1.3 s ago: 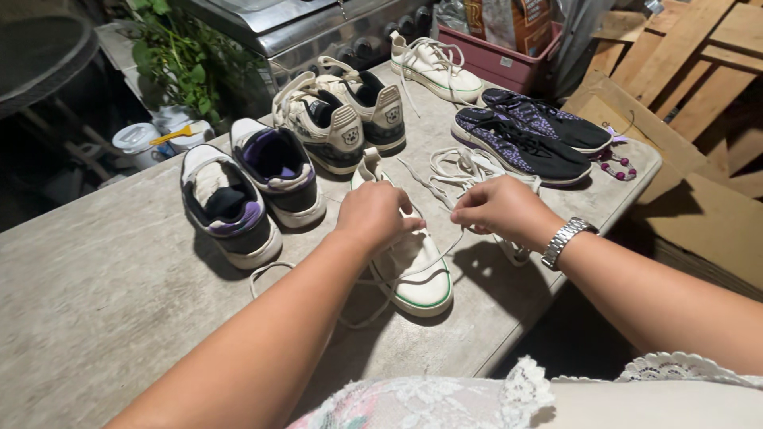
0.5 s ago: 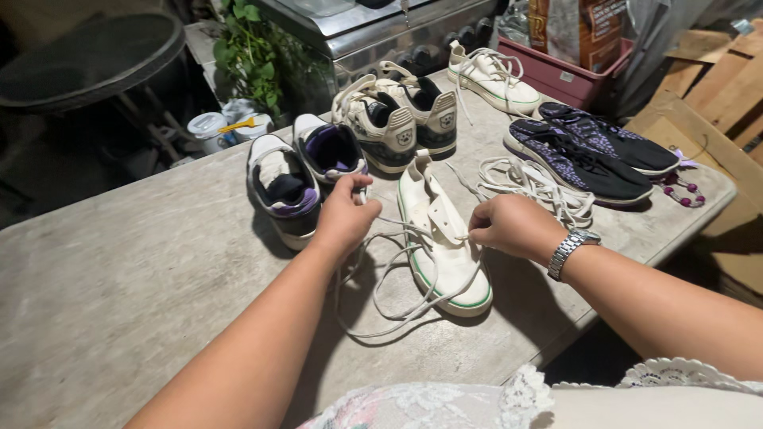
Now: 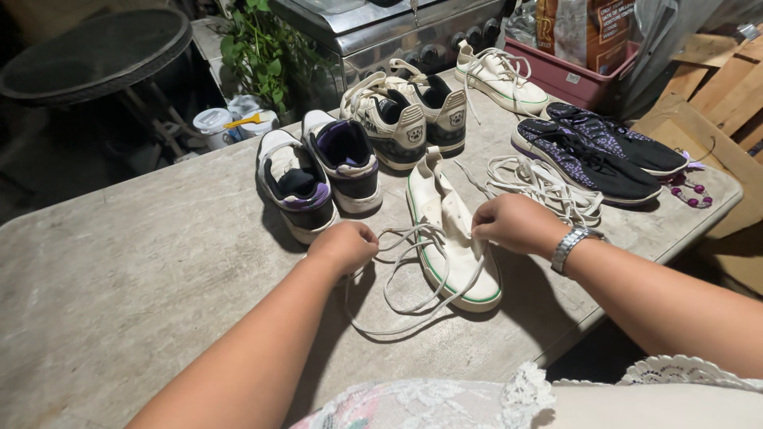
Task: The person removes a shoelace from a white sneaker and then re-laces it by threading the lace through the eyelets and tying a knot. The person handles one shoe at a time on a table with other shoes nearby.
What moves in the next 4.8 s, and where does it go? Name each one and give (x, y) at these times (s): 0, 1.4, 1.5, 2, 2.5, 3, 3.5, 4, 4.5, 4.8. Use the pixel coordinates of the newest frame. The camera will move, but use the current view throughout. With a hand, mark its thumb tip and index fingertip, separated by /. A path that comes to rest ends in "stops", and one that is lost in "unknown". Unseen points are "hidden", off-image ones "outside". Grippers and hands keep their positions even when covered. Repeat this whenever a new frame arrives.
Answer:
white shoelace: (399, 268) (431, 292) (429, 292) (417, 256) (403, 249) (400, 251) (429, 247) (452, 246) (435, 249) (433, 241)
left hand: (373, 251)/(372, 249) (449, 227)/(446, 225) (444, 228)/(441, 225) (418, 215)/(413, 214) (345, 157)/(341, 156) (339, 187)/(332, 178) (377, 245)/(378, 231) (422, 241)/(412, 226) (432, 170)/(431, 167) (410, 130)/(413, 120)
right hand: (478, 234)/(477, 231) (471, 240)/(465, 231) (471, 246)/(469, 233) (473, 244)/(469, 231) (475, 240)/(471, 229) (480, 215)/(472, 203) (500, 167)/(493, 158) (521, 172)/(508, 159) (505, 193)/(491, 179) (497, 213)/(485, 194)

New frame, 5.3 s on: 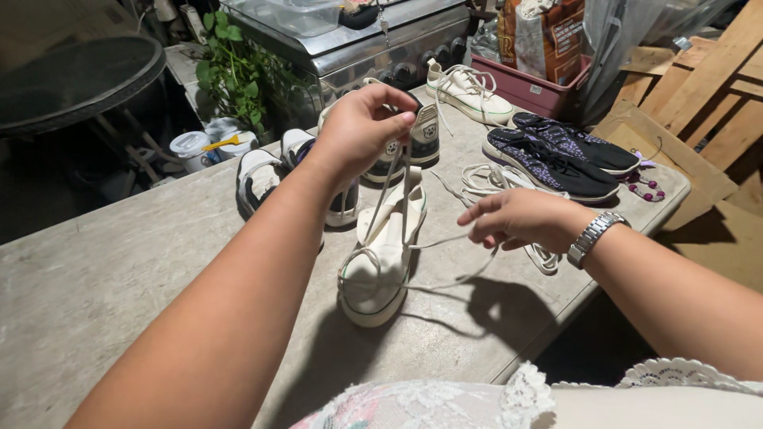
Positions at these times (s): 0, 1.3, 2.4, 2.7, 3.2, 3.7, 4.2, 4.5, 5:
white sneaker with green trim: (381, 250) (433, 234) stops
white shoelace: (399, 232) (427, 198) (432, 228) (450, 229) (446, 230) (434, 218) (424, 204) (420, 204) (395, 199)
left hand: (414, 118)/(415, 108) (393, 47)/(397, 41) (369, 205)/(370, 188) (422, 224)/(420, 213) (418, 210)/(417, 204) (428, 180)/(429, 173) (426, 151)/(428, 142) (419, 135)/(421, 124) (355, 121)/(359, 111)
right hand: (472, 235)/(460, 226) (477, 277)/(476, 257) (495, 185)/(481, 177) (497, 202)/(482, 197) (484, 209)/(466, 201) (472, 224)/(458, 214) (461, 219)/(443, 213) (453, 250)/(441, 241) (455, 248)/(448, 231)

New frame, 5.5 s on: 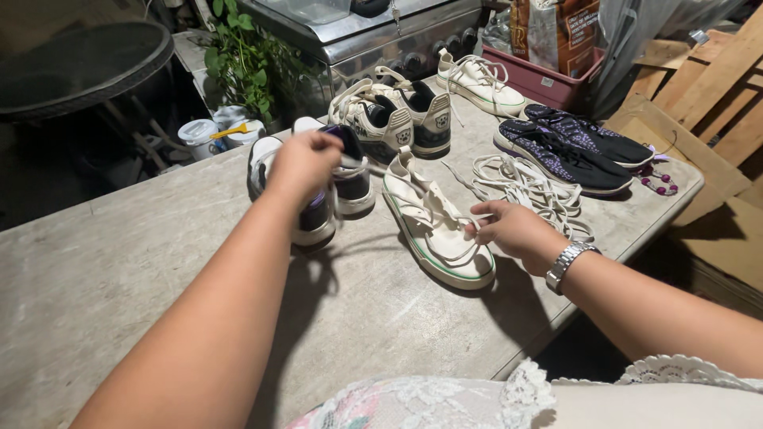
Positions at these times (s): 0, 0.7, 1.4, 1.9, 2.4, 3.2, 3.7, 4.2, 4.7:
white shoelace: (411, 214) (434, 225) (429, 210) (409, 212) (416, 196) (418, 213) (432, 220) (435, 215) (423, 194)
left hand: (340, 153)/(344, 145) (421, 220)/(421, 194) (438, 183)/(418, 187) (431, 161)/(412, 159) (426, 143)/(412, 145) (436, 174)/(424, 170) (438, 233)/(437, 219) (436, 222)/(427, 217) (432, 153)/(419, 141)
right hand: (471, 231)/(465, 212) (469, 251)/(463, 240) (473, 251)/(463, 238) (468, 251)/(465, 240) (453, 261)/(463, 245) (449, 199)/(447, 198) (449, 189)/(444, 189) (452, 176)/(444, 184) (433, 176)/(421, 173)

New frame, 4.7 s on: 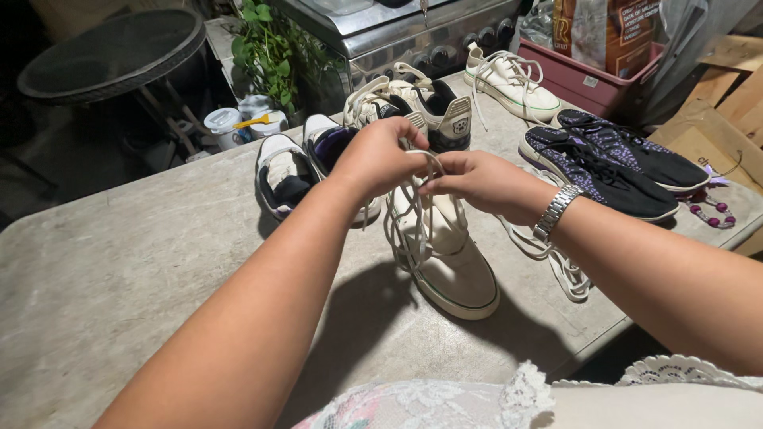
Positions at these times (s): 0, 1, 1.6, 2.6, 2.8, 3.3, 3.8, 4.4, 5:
white shoelace: (417, 209) (428, 118) (405, 157) (387, 189) (393, 290) (440, 259) (449, 246) (451, 237) (449, 237)
left hand: (428, 166)/(417, 151) (339, 143)/(343, 168) (314, 110)/(313, 133) (303, 162)/(305, 163) (323, 185)/(335, 179) (444, 245)/(438, 232) (432, 225)/(430, 222) stops
right hand: (428, 190)/(417, 186) (493, 87)/(495, 101) (478, 111)/(478, 118) (414, 144)/(405, 151) (446, 192)/(444, 191) (461, 242)/(469, 240) (463, 220)/(463, 230) (467, 221)/(466, 230) (466, 224)/(472, 237)

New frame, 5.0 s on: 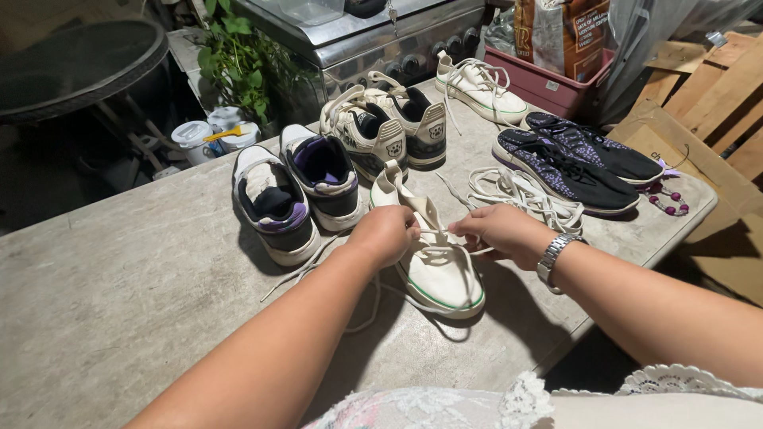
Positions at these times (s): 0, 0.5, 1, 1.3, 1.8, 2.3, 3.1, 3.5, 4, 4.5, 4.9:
white shoelace: (436, 242) (425, 246) (410, 228) (414, 228) (415, 199) (405, 199) (391, 180) (408, 245) (429, 247) (425, 234) (435, 241)
left hand: (418, 232)/(412, 230) (397, 209)/(390, 207) (381, 201)/(357, 202) (405, 175)/(402, 184) (408, 150)/(402, 161) (387, 133)/(387, 135) (338, 204)/(336, 200) (335, 247)/(321, 255) (408, 247)/(388, 238) (400, 227)/(393, 231) (391, 259)/(379, 256)
right hand: (453, 227)/(459, 240) (446, 241)/(444, 224) (435, 231)/(432, 229) (424, 180)/(413, 188) (440, 134)/(421, 135) (434, 136)/(427, 160) (482, 132)/(475, 138) (568, 109)/(564, 98) (476, 215)/(465, 206) (462, 227)/(467, 229) (514, 179)/(518, 191)

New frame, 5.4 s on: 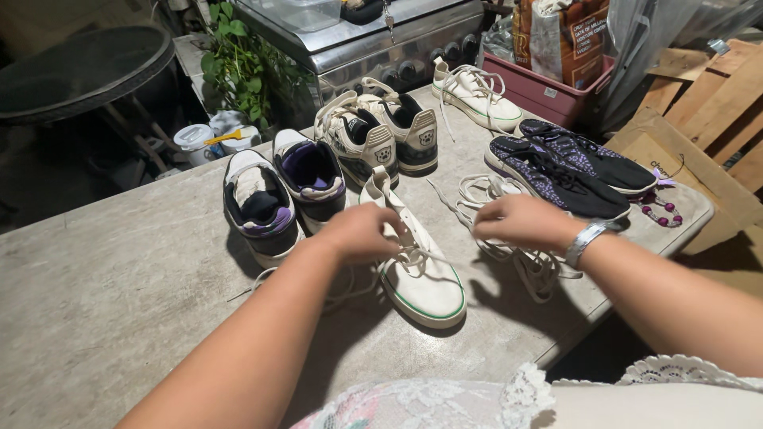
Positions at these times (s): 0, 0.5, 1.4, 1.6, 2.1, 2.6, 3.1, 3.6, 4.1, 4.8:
white shoelace: (415, 255) (419, 249) (417, 257) (414, 246) (397, 244) (403, 255) (415, 259) (419, 261) (421, 259) (425, 247)
left hand: (396, 254)/(398, 236) (414, 267)/(399, 252) (395, 233)/(385, 226) (405, 217)/(417, 199) (408, 194)/(416, 195) (380, 223)/(380, 226) (402, 238)/(398, 233) (413, 241)/(405, 237) (418, 238)/(410, 232) (412, 188)/(411, 185)
right hand: (476, 232)/(480, 235) (436, 248)/(436, 242) (455, 226)/(431, 223) (442, 208)/(433, 212) (395, 228)/(391, 247) (417, 234)/(431, 231) (429, 232)/(427, 238) (436, 233)/(428, 236) (437, 230)/(434, 238) (466, 198)/(468, 204)

